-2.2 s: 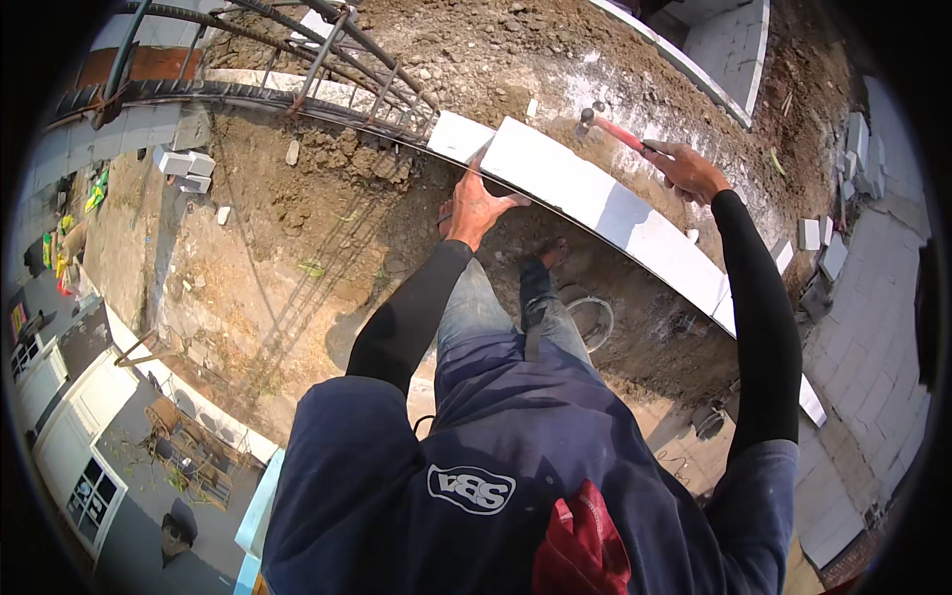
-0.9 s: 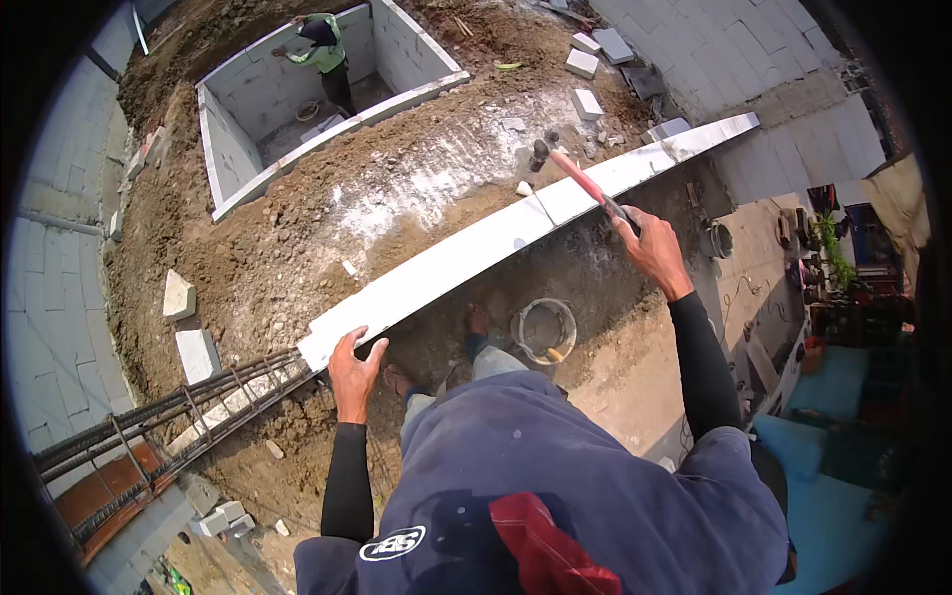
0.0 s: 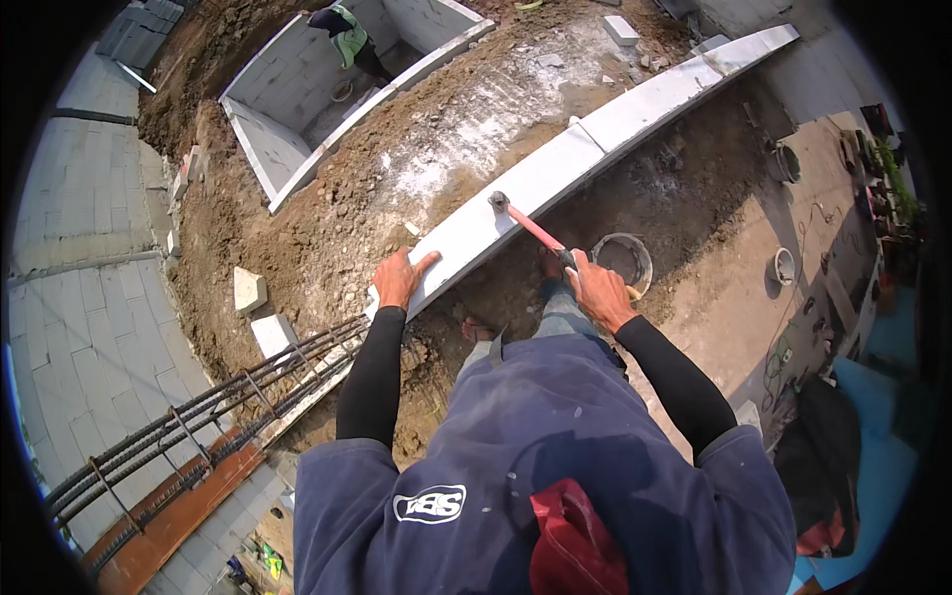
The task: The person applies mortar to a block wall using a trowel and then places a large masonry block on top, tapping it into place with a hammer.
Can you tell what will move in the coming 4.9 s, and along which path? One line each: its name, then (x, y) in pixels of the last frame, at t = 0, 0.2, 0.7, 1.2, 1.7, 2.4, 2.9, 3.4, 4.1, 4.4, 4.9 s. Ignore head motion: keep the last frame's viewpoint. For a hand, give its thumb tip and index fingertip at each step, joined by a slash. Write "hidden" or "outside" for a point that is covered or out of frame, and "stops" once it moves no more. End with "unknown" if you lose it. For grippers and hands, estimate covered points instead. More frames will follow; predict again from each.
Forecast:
red-handled hammer: (535, 231) (505, 247) (540, 310) (457, 316) (461, 308) (472, 304) (562, 323) (487, 255) (495, 260) (533, 238) (570, 208)
left hand: (435, 259)/(405, 260) (435, 258)/(405, 263) (410, 317)/(388, 258) (396, 314)/(377, 255) (398, 315)/(378, 255) (399, 314)/(380, 257) (409, 329)/(372, 277) (396, 300)/(371, 280) (399, 298)/(368, 277) (418, 284)/(379, 256) (458, 266)/(420, 236)
right hand: (568, 270)/(575, 252) (547, 287)/(553, 266) (547, 341)/(554, 350) (449, 319)/(445, 326) (451, 316)/(447, 320) (460, 311)/(457, 317) (558, 337)/(556, 345) (531, 326)/(535, 294) (538, 304)/(540, 277) (572, 286)/(578, 265) (602, 248)/(609, 230)

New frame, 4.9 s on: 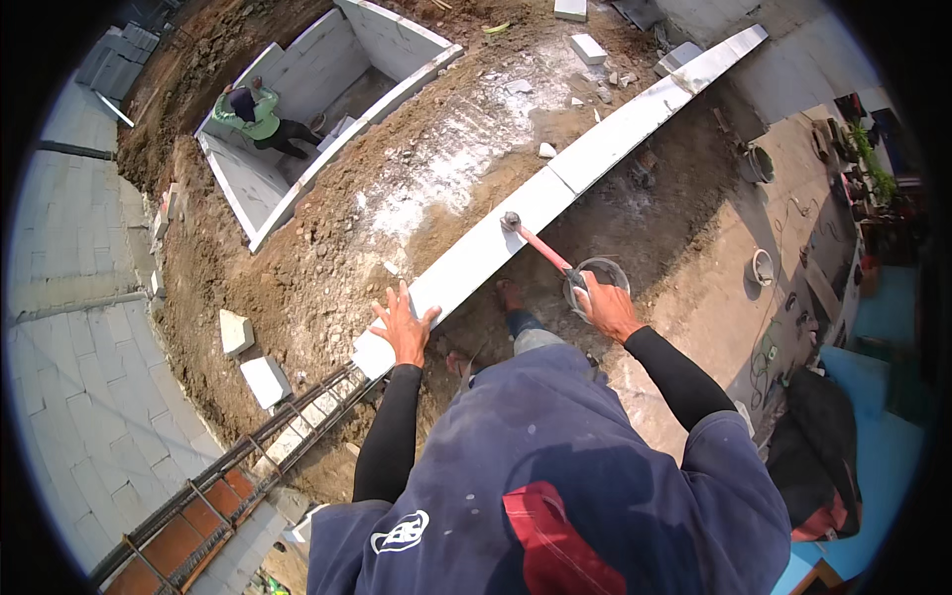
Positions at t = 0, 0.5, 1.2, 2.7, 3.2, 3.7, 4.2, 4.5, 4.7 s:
red-handled hammer: (546, 251) (503, 292) (520, 269) (360, 353) (358, 356) (358, 366) (481, 241) (531, 253) (539, 253)
left hand: (440, 311)/(402, 284) (444, 310)/(403, 287) (470, 313)/(446, 296) (392, 317)/(388, 348) (388, 320)/(386, 348) (397, 316)/(393, 346) (411, 357)/(417, 363) (392, 350)/(357, 326) (388, 343)/(361, 320)
right hand: (579, 290)/(585, 271) (556, 320)/(560, 303) (571, 292)/(569, 274) (344, 341)/(349, 339) (346, 340)/(348, 336) (347, 341)/(345, 344) (528, 273)/(533, 259) (555, 295)/(564, 289) (556, 294)/(566, 291)

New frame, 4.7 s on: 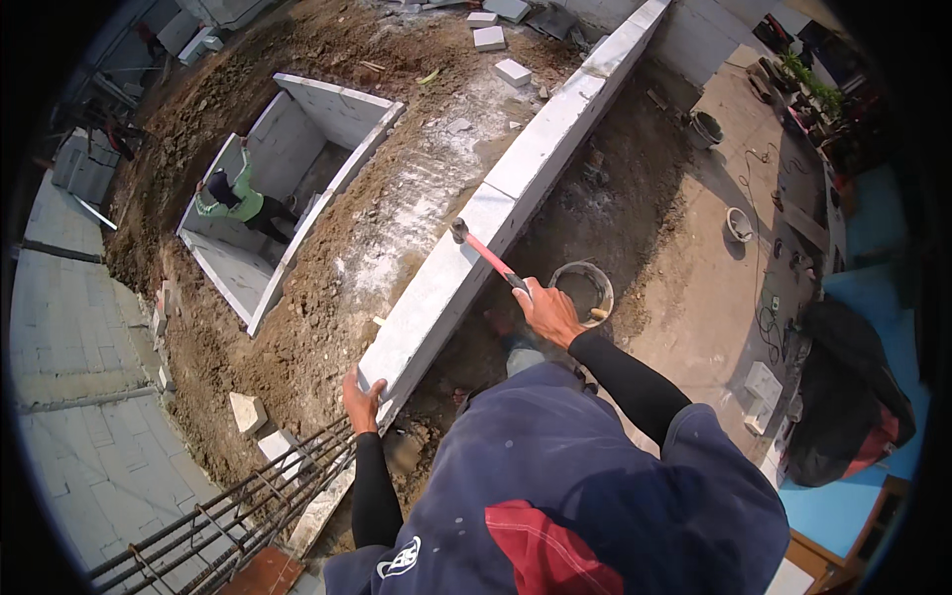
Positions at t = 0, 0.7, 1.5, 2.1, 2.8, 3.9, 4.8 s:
red-handled hammer: (494, 260) (453, 297) (507, 283) (509, 277) (513, 278) (523, 352) (455, 351)
left hand: (384, 383)/(355, 367) (382, 381)/(350, 364) (412, 369)/(386, 319) (411, 374)/(384, 322) (411, 372)/(384, 321) (379, 402)/(343, 391) (386, 385)/(359, 374)
right hand: (519, 293)/(530, 289) (491, 325)/(501, 324) (503, 285)/(496, 294) (507, 281)/(498, 290) (511, 290)/(504, 302) (566, 351)/(562, 333) (475, 333)/(479, 331)

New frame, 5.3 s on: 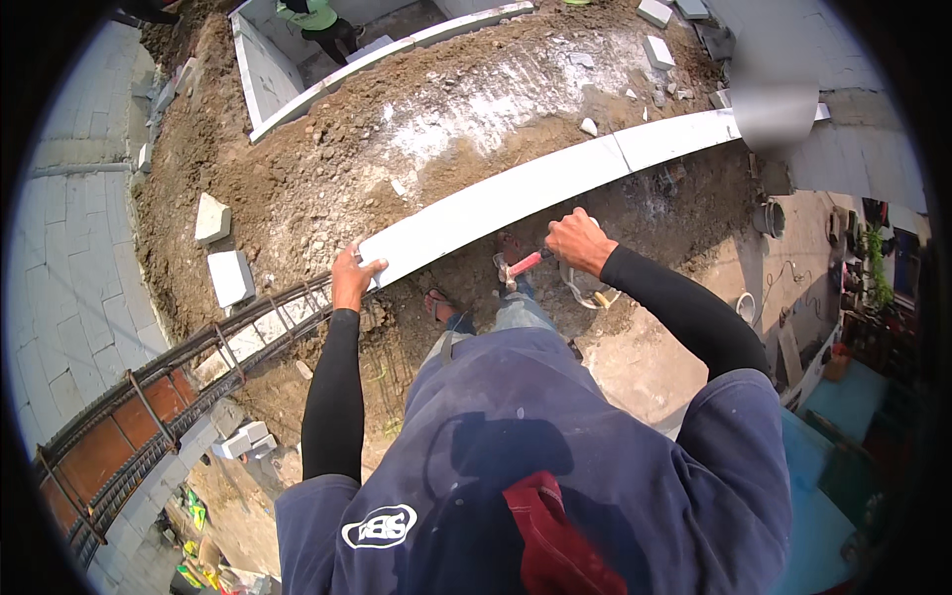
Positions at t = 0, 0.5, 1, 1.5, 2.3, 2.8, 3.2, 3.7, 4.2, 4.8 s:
red-handled hammer: (528, 262) (569, 271) (538, 249) (596, 257) (541, 225) (545, 227) (551, 228) (563, 213) (501, 239) (566, 295)
left hand: (388, 263)/(367, 237) (425, 228)/(392, 192) (486, 202)/(449, 189) (484, 205)/(453, 190) (488, 207)/(456, 196) (485, 208)/(451, 201) (492, 207)/(458, 203) (409, 270)/(402, 264) (392, 277)/(407, 280) (454, 246)/(473, 203)
right hand: (562, 243)/(569, 246) (577, 290)/(584, 303) (530, 250)/(524, 257) (575, 293)/(579, 296) (554, 281)/(569, 275) (564, 273)/(580, 270) (570, 274)/(584, 272) (576, 261)/(584, 259) (539, 278)/(544, 269) (568, 314)/(564, 329)

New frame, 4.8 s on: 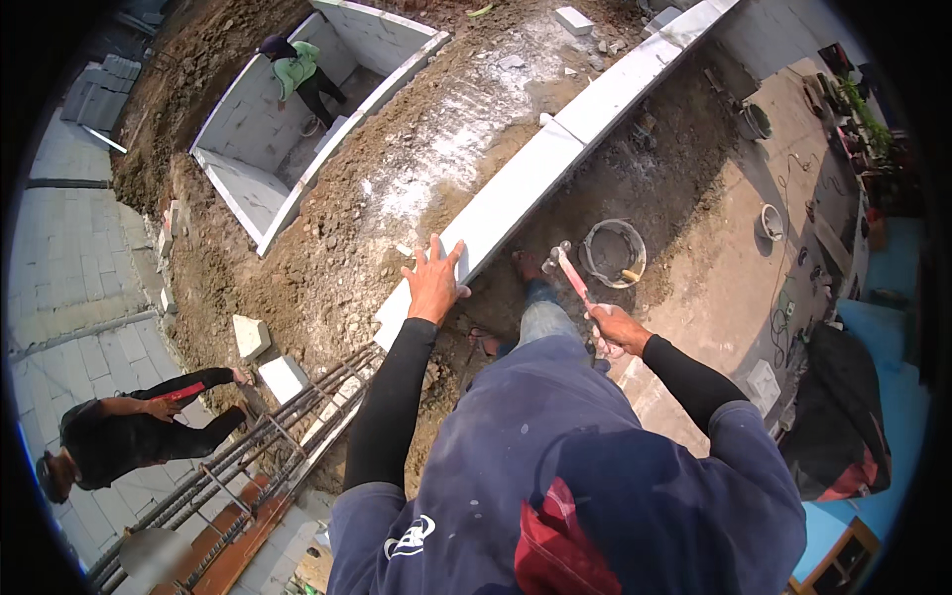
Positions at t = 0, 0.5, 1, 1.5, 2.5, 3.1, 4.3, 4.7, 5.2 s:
red-handled hammer: (577, 286) (489, 322) (466, 323) (485, 317) (518, 264) (638, 231) (500, 247) (544, 270) (561, 213)
left hand: (456, 285)/(455, 241) (444, 288)/(450, 242) (443, 285)/(449, 241) (444, 288)/(446, 244) (444, 296)/(446, 251) (455, 377)/(409, 344) (427, 314)/(401, 288) (455, 287)/(428, 249) (483, 276)/(463, 228)
right hand: (585, 302)/(590, 318) (475, 324)/(473, 328) (458, 325)/(455, 328) (470, 321)/(468, 323) (507, 271)/(503, 278) (645, 278)/(644, 288) (538, 268)/(550, 265) (561, 297)/(563, 295) (574, 243)/(584, 244)

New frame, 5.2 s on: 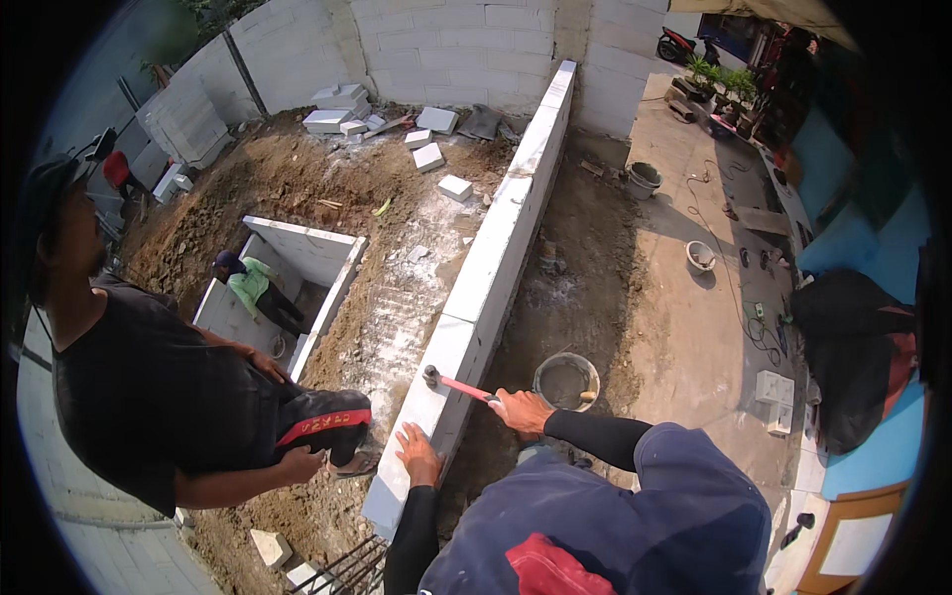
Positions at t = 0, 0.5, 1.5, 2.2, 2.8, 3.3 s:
red-handled hammer: (466, 390) (443, 371) stops
left hand: (444, 457)/(412, 425) (460, 448)/(431, 436) (546, 536)/(558, 522) (551, 556)/(558, 550) (600, 558)/(576, 568) (613, 586)/(604, 583)
right hand: (492, 405)/(504, 402) (484, 350)/(473, 337) (601, 376)/(607, 375) (574, 456)/(572, 447) (681, 466)/(683, 464) (685, 497)/(681, 496)

